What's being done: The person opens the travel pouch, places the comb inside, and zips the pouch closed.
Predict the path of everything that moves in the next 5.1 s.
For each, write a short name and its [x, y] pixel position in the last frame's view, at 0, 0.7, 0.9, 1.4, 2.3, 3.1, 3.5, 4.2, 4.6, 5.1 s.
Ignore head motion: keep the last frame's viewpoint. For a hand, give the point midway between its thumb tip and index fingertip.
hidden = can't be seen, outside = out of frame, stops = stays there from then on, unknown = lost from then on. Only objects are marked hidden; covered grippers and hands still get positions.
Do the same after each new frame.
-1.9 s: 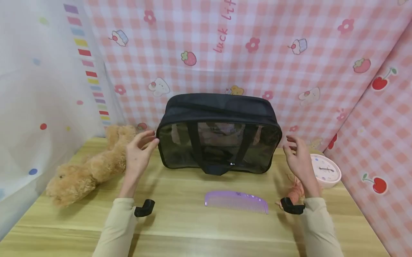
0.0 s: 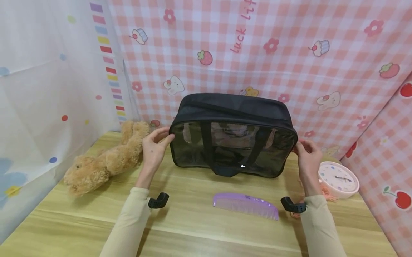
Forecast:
right hand: [290, 139] [295, 135] [296, 132] [296, 124] [285, 112] [268, 106] [261, 103] [234, 97] [217, 96] [198, 96]

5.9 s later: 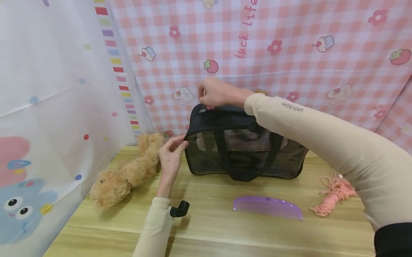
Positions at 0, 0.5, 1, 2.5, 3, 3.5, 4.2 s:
right hand: [199, 102] [212, 99] [238, 125] [266, 193] [274, 199] [278, 204] [282, 204]

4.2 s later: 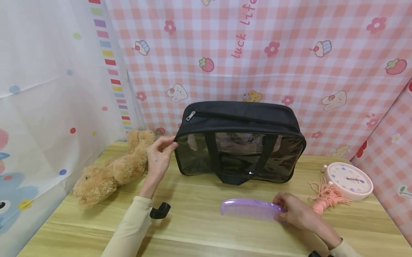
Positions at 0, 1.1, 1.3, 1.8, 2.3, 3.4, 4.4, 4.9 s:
purple comb: [254, 209] [255, 205] [256, 200] [270, 185] [286, 163] [298, 123] [293, 106] [285, 100]
right hand: [270, 208] [269, 195] [273, 190] [291, 177] [314, 157] [329, 121] [315, 95] [303, 85]

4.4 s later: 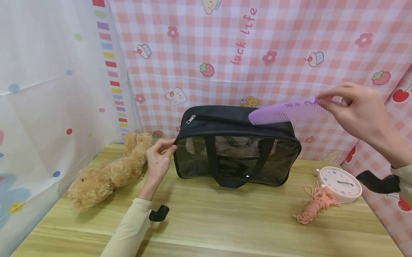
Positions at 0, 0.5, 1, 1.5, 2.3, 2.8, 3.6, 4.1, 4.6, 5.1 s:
purple comb: [291, 111] [283, 105] [280, 110] [276, 107] [268, 118] [259, 130] [258, 142] [255, 145] [255, 149] [234, 168]
right hand: [311, 101] [300, 92] [290, 95] [286, 90] [276, 99] [260, 113] [260, 126] [259, 128] stops

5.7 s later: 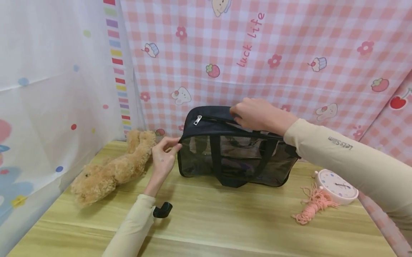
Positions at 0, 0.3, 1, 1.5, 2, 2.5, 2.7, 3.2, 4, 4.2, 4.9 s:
right hand: [231, 120] [210, 117] [198, 122] [200, 119] [201, 116] [206, 116] [207, 115] [212, 115] [210, 124] [212, 125] [214, 117]

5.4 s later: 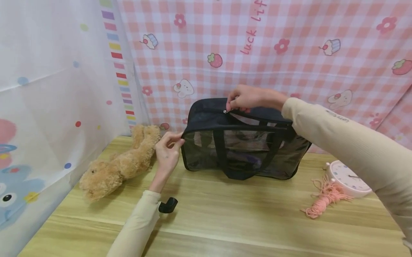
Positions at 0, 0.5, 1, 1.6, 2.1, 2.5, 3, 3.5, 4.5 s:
right hand: [226, 109] [236, 112] [247, 113] [252, 115] [256, 114] [268, 115] [282, 116] [295, 118] [307, 127]

